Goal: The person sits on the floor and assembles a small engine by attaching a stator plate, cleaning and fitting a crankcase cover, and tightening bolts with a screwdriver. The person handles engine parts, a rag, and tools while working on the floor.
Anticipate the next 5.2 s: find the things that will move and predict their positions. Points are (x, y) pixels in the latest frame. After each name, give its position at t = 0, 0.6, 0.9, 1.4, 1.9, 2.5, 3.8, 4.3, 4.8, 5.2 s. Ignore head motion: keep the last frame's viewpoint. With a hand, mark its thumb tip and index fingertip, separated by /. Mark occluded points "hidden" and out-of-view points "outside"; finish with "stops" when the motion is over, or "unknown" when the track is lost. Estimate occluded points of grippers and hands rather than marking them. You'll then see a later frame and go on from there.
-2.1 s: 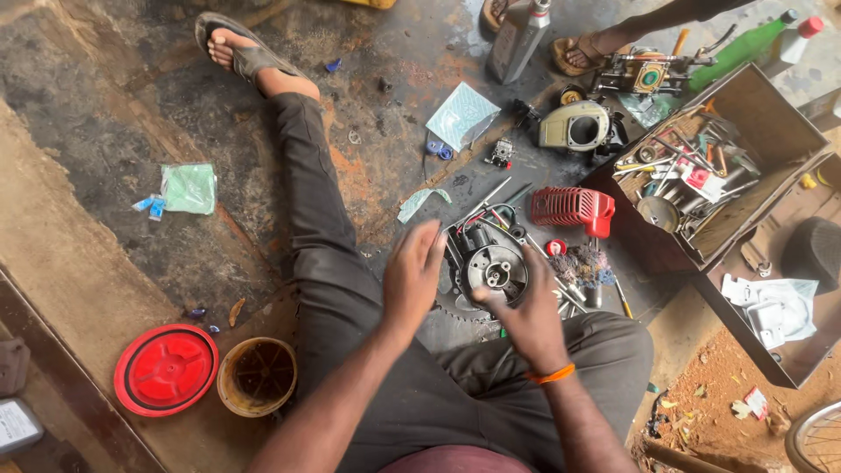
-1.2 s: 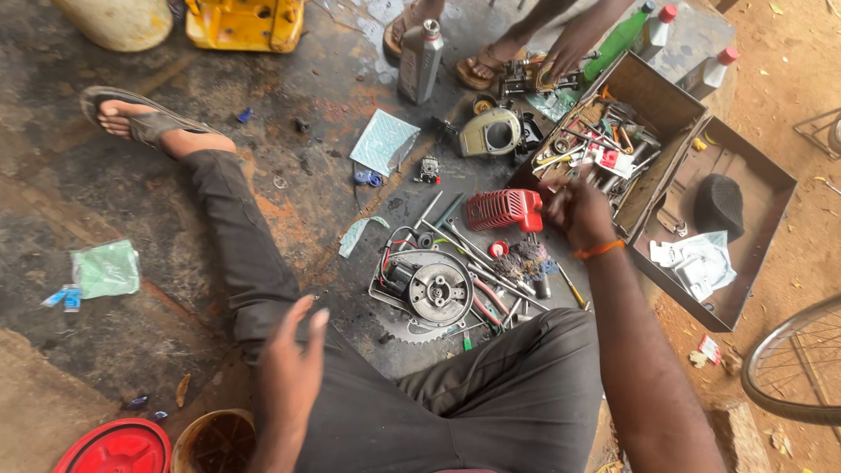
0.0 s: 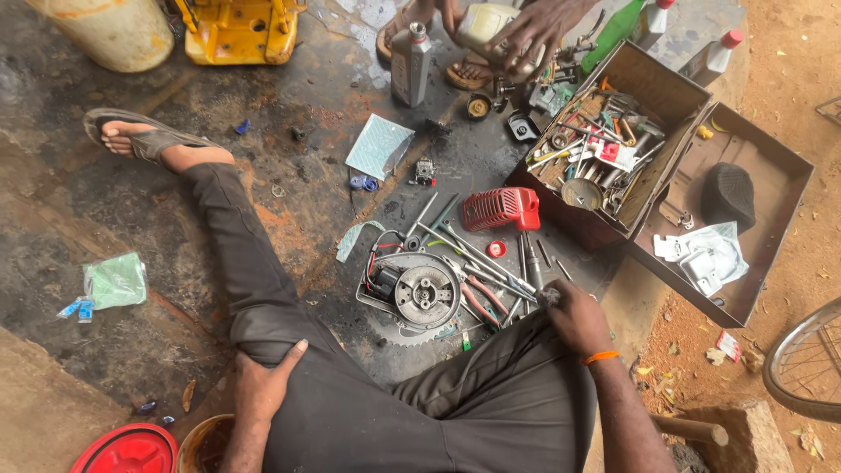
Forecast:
cream crankcase cover: (497, 33) (478, 100) (501, 107) (455, 296) (418, 290) (429, 301) (393, 299) (402, 289) (414, 292) (446, 337)
dirty gray-purple rag: (551, 297) (485, 159) (512, 157) (506, 331) (471, 309) (490, 306) (430, 272) (404, 304) (469, 306) (483, 290)
left hand: (307, 336)/(236, 347) (309, 328)/(238, 340) (298, 334)/(236, 341) (406, 309)/(429, 285) (412, 348)/(374, 281) (430, 377)/(373, 292) (402, 335)/(387, 300) (399, 329)/(395, 308) (438, 344)/(388, 298) (368, 341)/(376, 318)
right hand: (547, 302)/(550, 284) (450, 164)/(505, 112) (501, 163)/(524, 146) (501, 333)/(459, 304) (493, 325)/(498, 289) (488, 313)/(474, 288) (445, 315)/(450, 290) (437, 322)/(422, 304) (478, 303)/(449, 291) (485, 300)/(463, 283)

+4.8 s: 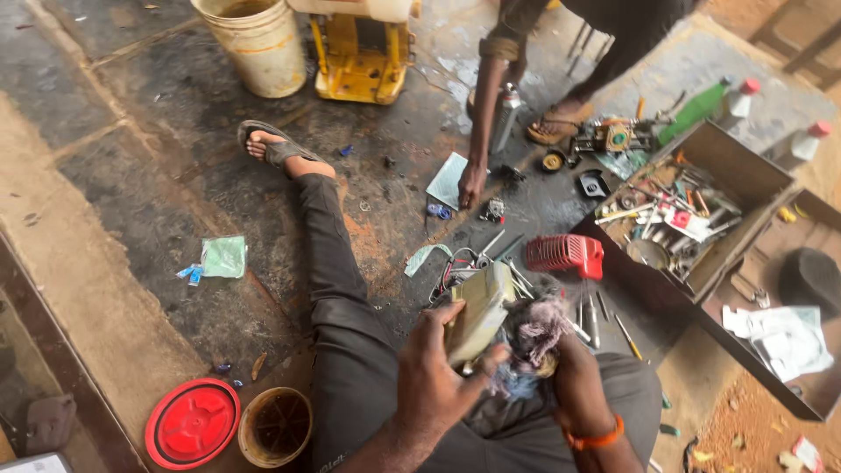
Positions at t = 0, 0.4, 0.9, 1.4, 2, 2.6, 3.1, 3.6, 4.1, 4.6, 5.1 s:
small engine block with flywheel: (459, 280) (459, 280) (459, 280) (459, 280) (459, 280) (459, 280) (459, 280) (459, 280) (459, 280) (459, 280) (439, 291)
cream crankcase cover: (478, 315) (499, 370) (480, 342) (478, 344) (445, 312) (397, 297) (454, 364) (447, 338) (451, 385) (533, 357) (510, 313)
dirty gray-purple rag: (532, 335) (549, 321) (612, 299) (476, 362) (447, 423) (423, 386) (459, 311) (524, 394) (606, 306) (554, 308) hidden
left hand: (508, 351)/(466, 305) (445, 338)/(449, 324) (445, 321)/(477, 333) (462, 337)/(485, 338) (403, 304)/(425, 297) (337, 293)/(372, 286) (435, 338)/(456, 342) (393, 321)/(425, 320) (396, 354)/(430, 358) (491, 343)/(519, 337) (455, 294)/(463, 283)
right hand: (539, 336)/(511, 321) (548, 332)/(528, 314) (608, 313)/(597, 297) (492, 361)/(479, 324) (465, 402)/(461, 386) (449, 408)/(445, 402) (467, 340)/(455, 287) (547, 388)/(533, 354) (610, 328)/(618, 310) (512, 416)/(550, 312) (536, 370)/(507, 272)

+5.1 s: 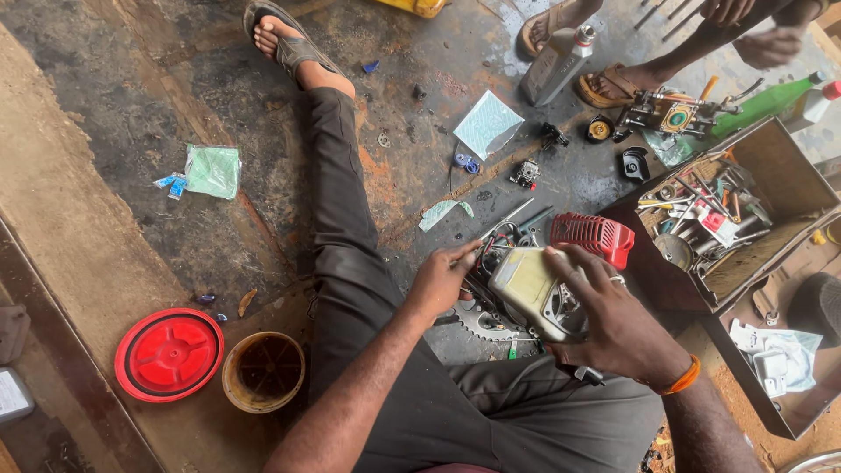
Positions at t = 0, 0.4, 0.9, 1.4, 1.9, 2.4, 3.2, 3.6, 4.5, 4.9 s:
small engine block with flywheel: (494, 269) (478, 270) (471, 249) (468, 260) (472, 260) (474, 263) (468, 265) stops
cream crankcase cover: (539, 292) (530, 310) (530, 329) (545, 337) (534, 337) (538, 328) stops
left hand: (472, 255)/(480, 244) (469, 310)/(474, 294) (480, 298)/(489, 298) (485, 310)/(495, 311) (478, 306)/(493, 309) (484, 312)/(497, 316) (485, 312)/(501, 316) (509, 332)/(511, 320) (510, 335)/(509, 318) (509, 327)/(510, 310)
right hand: (553, 355)/(547, 248) (549, 366)/(527, 267) (556, 389)/(517, 290) (577, 399)/(537, 298) (568, 395)/(524, 298) (580, 384)/(522, 293) (564, 374)/(513, 292) (546, 375)/(516, 294) (532, 377)/(516, 299) (529, 367)/(514, 288)

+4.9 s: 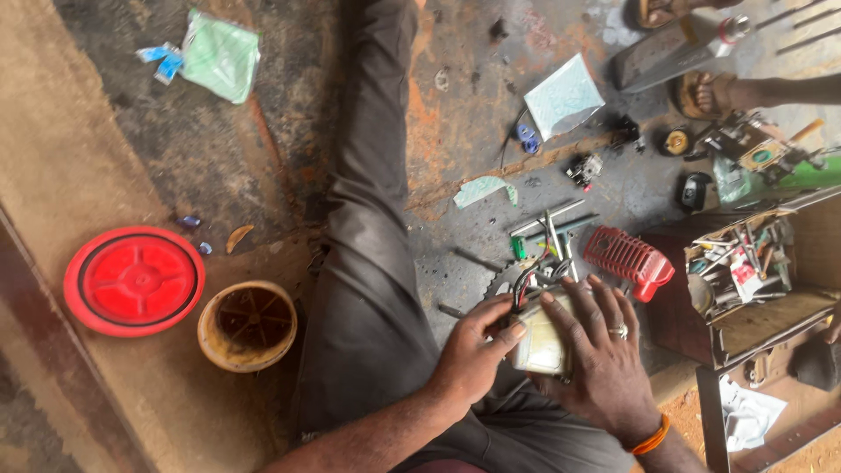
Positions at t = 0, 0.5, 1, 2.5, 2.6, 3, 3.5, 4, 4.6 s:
small engine block with flywheel: (536, 289) (536, 282) (538, 283) (541, 288) (540, 288) (536, 286) (540, 287) (550, 317) (561, 319)
cream crankcase cover: (549, 336) (549, 331) (544, 315) (531, 280) (528, 281) (525, 278) (527, 277) (549, 313) (555, 317)
left hand: (522, 328)/(524, 306) (519, 323)/(516, 301) (517, 325)/(502, 285) (489, 314)/(482, 245) (489, 316)/(482, 248) (485, 317)/(484, 243) (491, 316)/(464, 228) (524, 358)/(511, 271) (520, 359)/(519, 282)
right hand: (531, 374)/(547, 293) (529, 371)/(543, 292) (535, 360)/(551, 270) (565, 306)/(582, 246) (562, 306)/(576, 247) (557, 299)/(568, 238) (557, 293)/(579, 237) (553, 314)/(582, 262) (566, 316)/(582, 267)

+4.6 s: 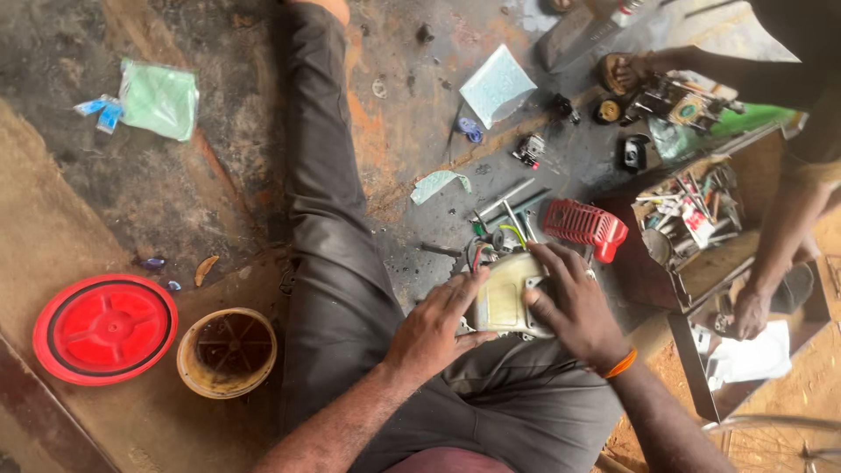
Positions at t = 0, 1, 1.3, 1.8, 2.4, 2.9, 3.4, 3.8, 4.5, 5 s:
small engine block with flywheel: (523, 297) (498, 286) (487, 276) (471, 261) (475, 262) (499, 274) (488, 270) (503, 271) (503, 250) (511, 309)
cream crankcase cover: (518, 296) (487, 281) (477, 272) (460, 257) (465, 253) (491, 260) (485, 248) (498, 252) (517, 218) (548, 324)
left hand: (495, 342)/(479, 269) (457, 326)/(441, 252) (440, 311)/(424, 239) (430, 297)/(417, 224) (450, 285)/(427, 212) (476, 258)/(455, 224) (494, 255)/(460, 212) (476, 252)/(448, 227) (480, 231)/(472, 224) (537, 301)/(512, 277)
right hand: (526, 292)/(534, 245) (620, 245)/(605, 207) (538, 289)/(545, 244) (508, 268)/(534, 232) (506, 274)/(509, 258) (600, 275)/(614, 243) (487, 236)/(526, 189) (484, 302)/(522, 206) (496, 251)/(535, 187) (554, 303)/(529, 283)

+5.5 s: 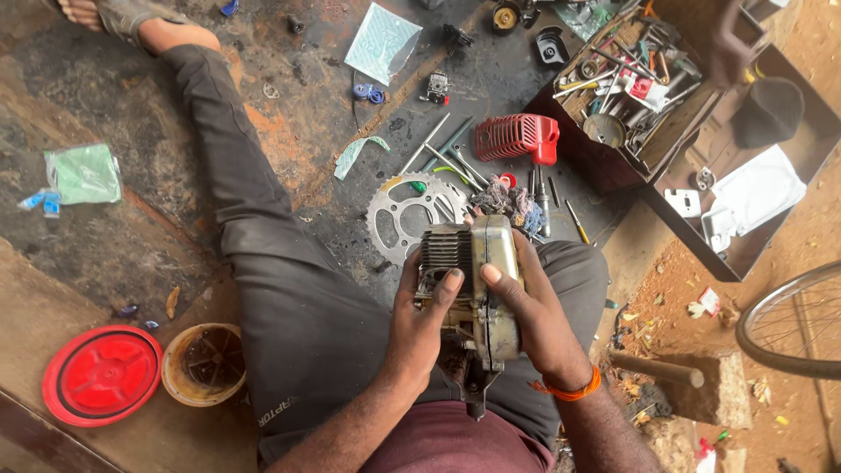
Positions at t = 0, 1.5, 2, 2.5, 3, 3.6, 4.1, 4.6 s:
small engine block with flywheel: (451, 289) (430, 311) (408, 268) (419, 262) (431, 218) (435, 202) stops
cream crankcase cover: (497, 289) (435, 288) (407, 296) (415, 240) (421, 203) (422, 188) (412, 206) (412, 206)
left hand: (453, 276)/(441, 245) (368, 248)/(438, 245) (316, 266)/(391, 246) (367, 203)/(399, 204) (400, 166)/(407, 185) (410, 159)/(389, 184) (276, 335)/(220, 322) outside
right hand: (492, 270)/(490, 227) (455, 319)/(466, 256) (427, 348)/(459, 275) (449, 243)/(443, 236) (461, 188)/(441, 196) (463, 176)/(457, 183) (461, 231)/(460, 206) (408, 217)/(408, 196)

